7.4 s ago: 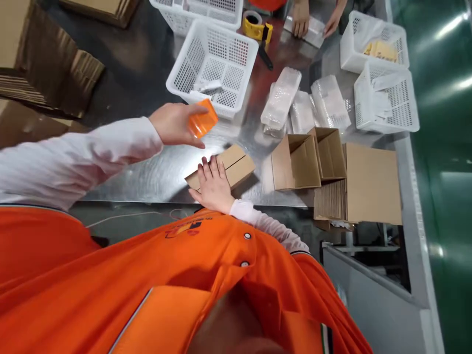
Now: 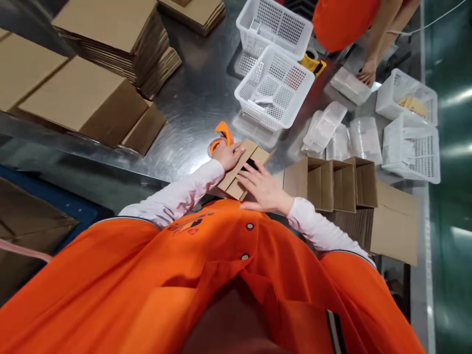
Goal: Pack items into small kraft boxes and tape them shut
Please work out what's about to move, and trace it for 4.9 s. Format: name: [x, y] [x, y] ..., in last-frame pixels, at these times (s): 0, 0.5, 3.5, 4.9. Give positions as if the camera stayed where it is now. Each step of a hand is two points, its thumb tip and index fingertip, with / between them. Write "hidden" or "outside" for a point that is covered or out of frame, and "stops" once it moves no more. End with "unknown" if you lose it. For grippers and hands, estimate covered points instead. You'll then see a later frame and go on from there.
orange tape dispenser: [221, 137] hidden hidden [237, 168]
small kraft box: [244, 171] [244, 165] [243, 174] [289, 178]
small kraft box: [395, 223] [395, 223] [395, 223] [422, 236]
right hand: [234, 202]/[236, 180] [220, 192]/[215, 172] [254, 139]/[256, 156] [460, 243]/[453, 257]

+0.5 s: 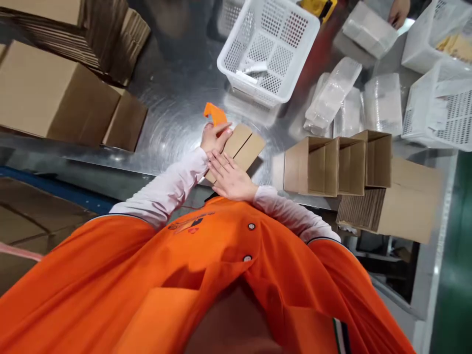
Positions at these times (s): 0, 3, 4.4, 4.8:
orange tape dispenser: hidden hidden [230, 157] [211, 108]
small kraft box: [236, 154] [237, 164] [286, 165] [286, 165]
small kraft box: [410, 200] [410, 200] [437, 221] [342, 190]
right hand: [212, 187]/[205, 165] [243, 123]/[248, 142] outside/[471, 240] unknown

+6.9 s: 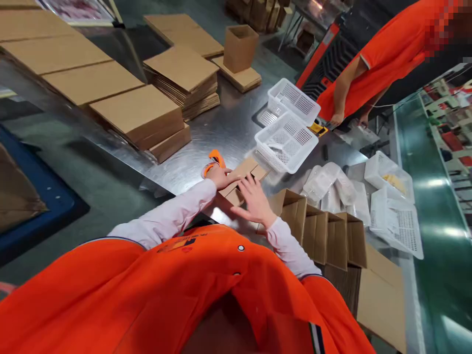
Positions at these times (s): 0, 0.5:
orange tape dispenser: [214, 162] [228, 163]
small kraft box: [240, 184] [250, 189]
left hand: [243, 180]/[233, 173] [233, 172]/[234, 174]
right hand: [234, 198]/[240, 184] [217, 195]/[231, 178]

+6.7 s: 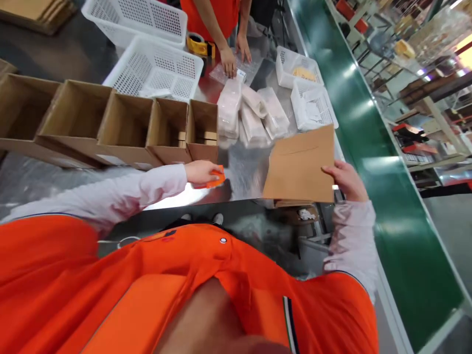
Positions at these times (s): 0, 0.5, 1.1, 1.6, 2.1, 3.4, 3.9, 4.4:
orange tape dispenser: [195, 174] [226, 164] [225, 136] [228, 136] [195, 184] [238, 140] [236, 156] [234, 169]
small kraft box: [302, 166] [230, 179] [234, 185] [239, 188] [241, 188] [230, 179] [225, 178] [232, 178]
right hand: [316, 171]/[315, 169] [237, 178]/[243, 170] [210, 195]/[218, 200] [219, 185]/[245, 167] [226, 190]/[235, 183] [192, 195]/[195, 175] [195, 192]/[191, 171] [210, 192]/[209, 192]

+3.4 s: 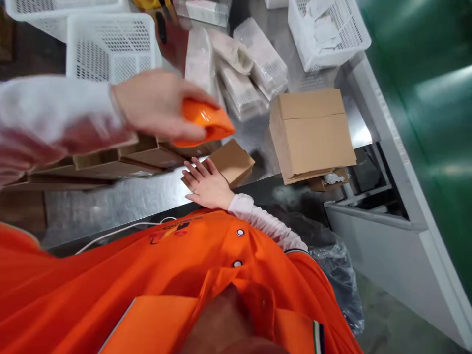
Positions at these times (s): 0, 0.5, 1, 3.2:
orange tape dispenser: [204, 122] [212, 142] [218, 158] [200, 201]
small kraft box: [223, 166] [219, 167] [222, 166] [226, 137]
right hand: [186, 194]/[182, 173] [187, 192]/[177, 170] [201, 190]/[202, 187] [229, 140]/[234, 127]

